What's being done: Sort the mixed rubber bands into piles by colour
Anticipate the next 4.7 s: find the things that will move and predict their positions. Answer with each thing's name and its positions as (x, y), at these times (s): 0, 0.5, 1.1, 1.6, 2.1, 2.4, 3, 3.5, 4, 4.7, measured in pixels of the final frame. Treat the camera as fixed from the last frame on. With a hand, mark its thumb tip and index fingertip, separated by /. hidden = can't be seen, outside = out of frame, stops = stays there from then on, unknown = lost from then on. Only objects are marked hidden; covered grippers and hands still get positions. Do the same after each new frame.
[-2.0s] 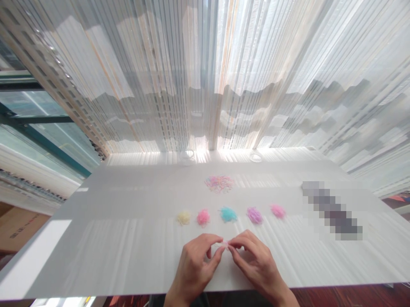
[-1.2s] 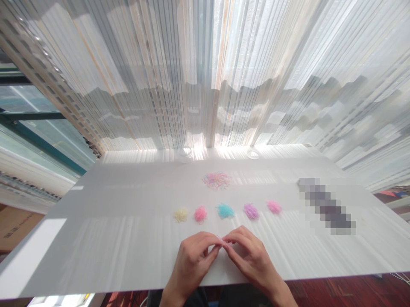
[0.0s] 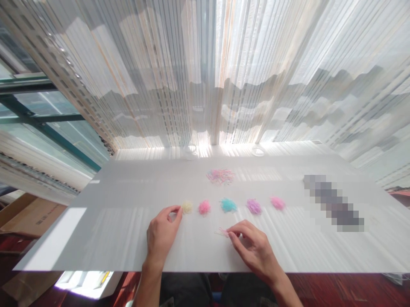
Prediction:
left hand: (178, 211)/(179, 210) (211, 234)/(214, 232) (211, 231)/(215, 234) (221, 229)/(223, 231) (222, 231)/(224, 233) (222, 232)/(224, 232) (222, 233)/(224, 235) (222, 233)/(225, 234) (223, 234)/(226, 226) (223, 235)/(229, 232)

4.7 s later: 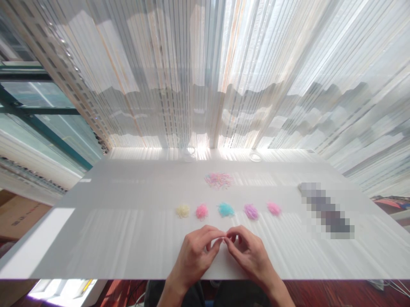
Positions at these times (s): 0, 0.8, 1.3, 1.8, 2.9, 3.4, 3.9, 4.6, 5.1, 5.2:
yellow rubber band: hidden (221, 231) (175, 206) (179, 208) hidden hidden hidden hidden hidden hidden
left hand: (220, 240)/(227, 237) (217, 234)/(221, 233) (173, 210)/(174, 207) (177, 211)/(177, 208) (216, 238)/(220, 239) (214, 237)/(216, 241) (214, 238)/(216, 243) (222, 240)/(223, 235) (221, 236)/(223, 236) (221, 237)/(223, 236)
right hand: (227, 237)/(227, 240) (232, 233)/(228, 232) (231, 234)/(227, 236) (231, 234)/(227, 235) (234, 231)/(228, 230) (233, 230)/(228, 231) (225, 238)/(223, 237) (228, 238)/(225, 239) stops

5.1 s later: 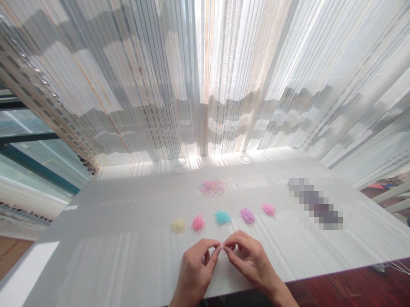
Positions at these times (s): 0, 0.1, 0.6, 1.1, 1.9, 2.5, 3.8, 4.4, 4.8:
left hand: (219, 248)/(222, 247) (219, 248)/(222, 247) (218, 248)/(220, 248) (218, 249)/(221, 251) (164, 227)/(167, 226) (165, 224)/(169, 217) (219, 248)/(223, 247) stops
right hand: (226, 247)/(225, 251) (226, 246)/(226, 252) (225, 248)/(223, 244) (226, 246)/(225, 251) (227, 242)/(226, 249) (228, 242)/(227, 249) (229, 247)/(224, 248) (231, 243)/(228, 244) (232, 243)/(228, 242)

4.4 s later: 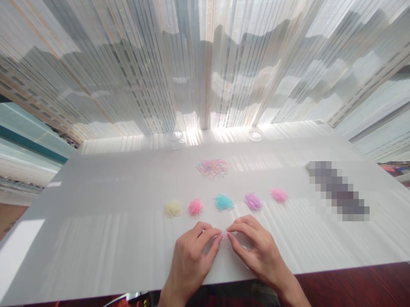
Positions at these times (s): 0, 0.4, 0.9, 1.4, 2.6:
pink rubber band: hidden hidden hidden (232, 231) (286, 197)
right hand: (232, 234)/(228, 234) (233, 233)/(229, 232) (231, 236)/(227, 235) (240, 233)/(236, 232) (289, 201)/(286, 195)

